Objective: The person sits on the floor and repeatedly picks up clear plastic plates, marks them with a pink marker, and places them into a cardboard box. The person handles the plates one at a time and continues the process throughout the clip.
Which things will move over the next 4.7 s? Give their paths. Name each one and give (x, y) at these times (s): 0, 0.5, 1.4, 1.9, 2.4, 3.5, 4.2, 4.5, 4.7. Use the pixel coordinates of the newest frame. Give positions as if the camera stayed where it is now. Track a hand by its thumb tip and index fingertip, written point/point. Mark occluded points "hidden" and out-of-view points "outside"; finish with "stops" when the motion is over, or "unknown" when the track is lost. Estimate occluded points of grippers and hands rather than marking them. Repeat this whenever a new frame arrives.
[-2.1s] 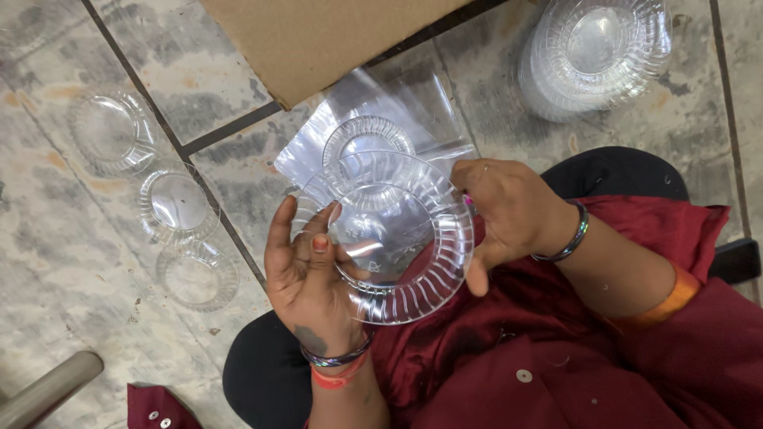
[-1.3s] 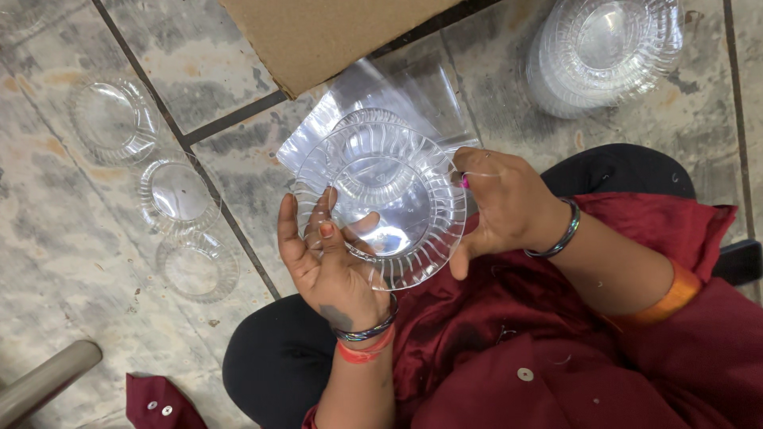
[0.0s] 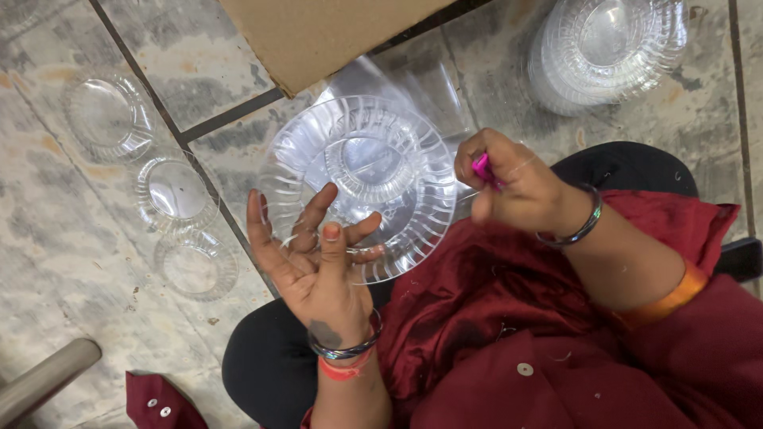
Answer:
clear plastic plate: (358, 191) (438, 244) (390, 222) (377, 210) (365, 192) (393, 217) (351, 195) (377, 194) (377, 193)
pink marker: (483, 168) (503, 172) (484, 190) (473, 191) (455, 198) (480, 178) (444, 206) (470, 185) (468, 185)
left hand: (330, 226)/(253, 198) (393, 231)/(378, 189) (335, 228)/(294, 188) (323, 226)/(280, 194) (324, 224)/(278, 207) (349, 223)/(303, 185) (315, 220)/(258, 202) (341, 220)/(285, 201) (343, 222)/(292, 201)
right hand: (470, 206)/(468, 174) (481, 174)/(463, 150) (481, 285)/(468, 186) (461, 267)/(461, 171) (433, 236)/(450, 184) (488, 270)/(463, 176) (434, 252)/(439, 182) (453, 273)/(455, 171) (446, 269)/(455, 166)

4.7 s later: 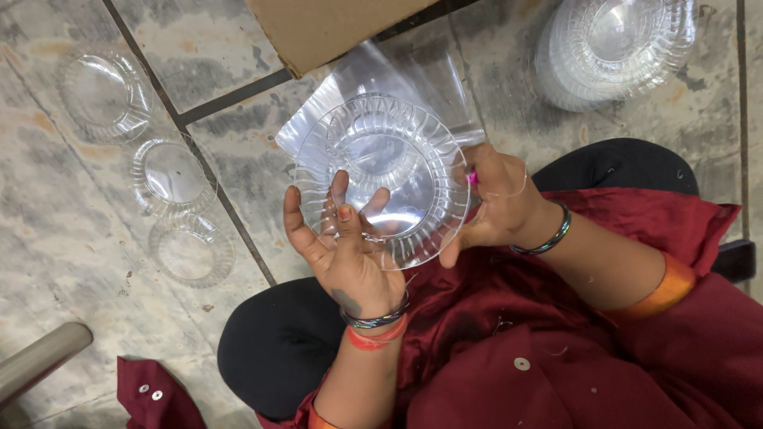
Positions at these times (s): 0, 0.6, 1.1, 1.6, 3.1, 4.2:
clear plastic plate: (379, 182) (369, 179) (377, 177) (364, 172) (403, 205) (401, 202)
pink marker: (471, 178) (455, 179) (459, 177) (443, 186) (498, 163) (500, 166)
left hand: (344, 210)/(292, 188) (340, 205)/(291, 193) (347, 207)/(298, 194) (353, 216)/(296, 207) (356, 198)/(323, 155) (353, 199)/(316, 158)
right hand: (446, 262)/(458, 158) (433, 239)/(449, 169) (433, 256)/(457, 169) (428, 209)/(445, 173) (502, 262)/(474, 143) (489, 253)/(478, 154)

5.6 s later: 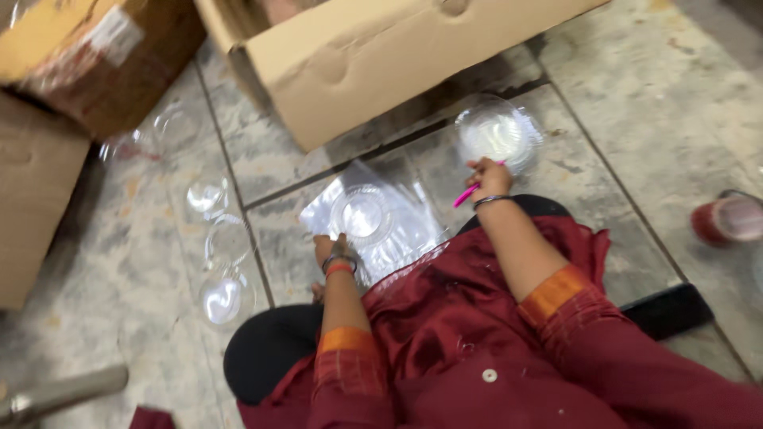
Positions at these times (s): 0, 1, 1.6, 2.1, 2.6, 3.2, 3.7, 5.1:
clear plastic plate: hidden (401, 172) (372, 214) (377, 220) (385, 223) (347, 220) (362, 216) (376, 229)
pink marker: (469, 193) (453, 201) (467, 191) (414, 195) (432, 203) (430, 235) (445, 220) (435, 221)
left hand: (345, 226)/(323, 232) (325, 218)/(336, 206) (343, 227)/(328, 231) (340, 218)/(337, 198) (352, 223)/(337, 212) (320, 240)/(300, 237) (340, 236)/(319, 231) (343, 241)/(318, 230)
right hand: (474, 152)/(477, 151) (442, 171)/(440, 175) (474, 153)/(475, 156) (399, 203)/(390, 178) (415, 206)/(409, 183) (414, 249)/(394, 217) (421, 228)/(414, 203) (418, 273)/(420, 209)

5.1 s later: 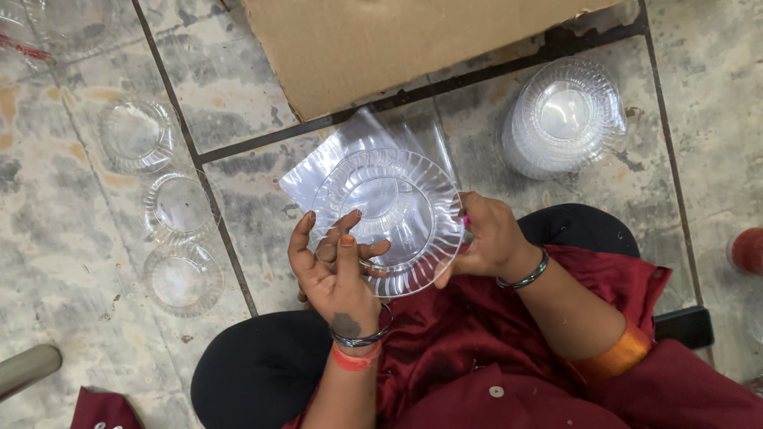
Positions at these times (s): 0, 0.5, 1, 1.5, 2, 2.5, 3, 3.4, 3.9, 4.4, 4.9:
clear plastic plate: (389, 223) (384, 213) (392, 224) (396, 248) (387, 237) (373, 223) (375, 213) (353, 200) (383, 224) (380, 239) (351, 213)
pink marker: (465, 222) (450, 222) (475, 223) (478, 231) (467, 226) (452, 226) (446, 213) (420, 235) (462, 204) (457, 223) (420, 246)
left hand: (345, 238)/(310, 215) (354, 239)/(322, 224) (355, 239)/(308, 203) (356, 249)/(319, 207) (350, 245)/(310, 210) (345, 242)/(301, 220) (353, 239)/(306, 226) (364, 245)/(303, 243) (352, 231)/(315, 201) (344, 240)/(304, 208) (331, 237)/(281, 228)
right hand: (436, 285)/(447, 199) (426, 253)/(445, 194) (463, 263)/(458, 217) (468, 323)/(455, 213) (452, 283)/(455, 209) (438, 249)/(446, 188) (420, 273)/(440, 200) (408, 258)/(418, 226) (451, 224)/(442, 210) (441, 292)/(434, 191) (410, 263)/(420, 240)

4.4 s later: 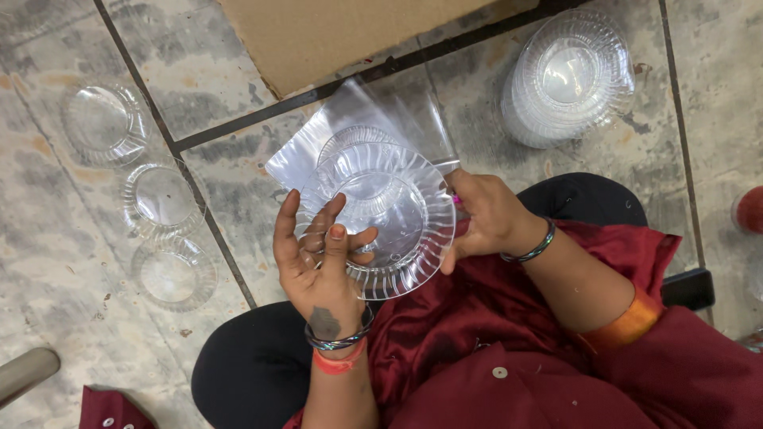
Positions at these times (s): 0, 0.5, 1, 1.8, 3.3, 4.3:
clear plastic plate: (377, 220) (344, 195) (378, 209) (383, 238) (391, 185) (575, 74)
pink marker: (457, 200) (418, 225) (467, 184) (456, 208) (483, 181) (474, 154)
left hand: (339, 226)/(293, 193) (325, 222)/(272, 216) (336, 214)/(299, 182) (337, 224)/(312, 188) (328, 216)/(312, 202) (303, 171)/(286, 161)
right hand: (443, 272)/(431, 167) (409, 243)/(418, 219) (456, 202)/(442, 171) (457, 274)/(442, 188) (467, 175)/(465, 180) (471, 121)/(472, 113)

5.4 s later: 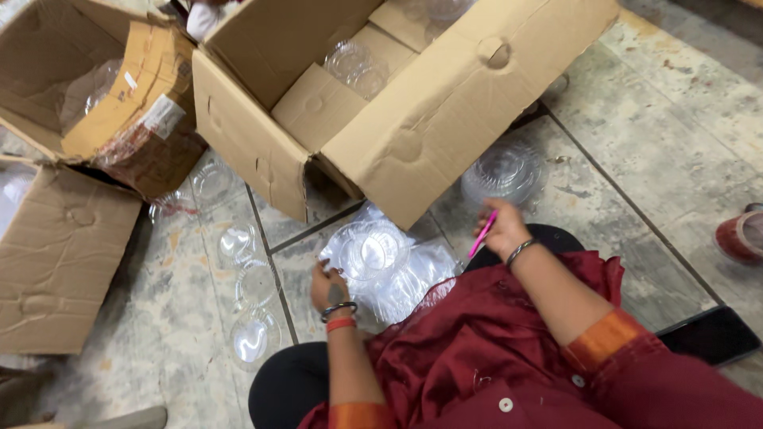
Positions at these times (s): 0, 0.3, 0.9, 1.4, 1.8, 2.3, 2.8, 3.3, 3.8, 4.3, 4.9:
clear plastic plate: (372, 260) (366, 307) (380, 325) (379, 319) (379, 318) (380, 320) (372, 310) (367, 307) (398, 302) (356, 288) (369, 297)
pink marker: (482, 235) (434, 308) (424, 273) (426, 277) (429, 282) (438, 289) (427, 280) (432, 283) (436, 247) (422, 257) (424, 268)
left hand: (331, 268)/(327, 258) (320, 279)/(324, 271) (337, 301)/(341, 287) (331, 303)/(334, 290) (330, 302)/(332, 289) (327, 301)/(329, 289) (321, 300)/(323, 290) (316, 299)/(315, 288) (366, 293)/(363, 276) (323, 295)/(302, 283) (335, 297)/(319, 280)
right hand: (481, 197)/(481, 203) (407, 270)/(402, 283) (451, 329)/(423, 280) (453, 345)/(409, 282) (450, 350)/(421, 282) (456, 345)/(428, 288) (436, 344)/(418, 272) (431, 325)/(429, 291) (418, 255)/(407, 247) (419, 263)/(424, 266) (435, 333)/(415, 268)

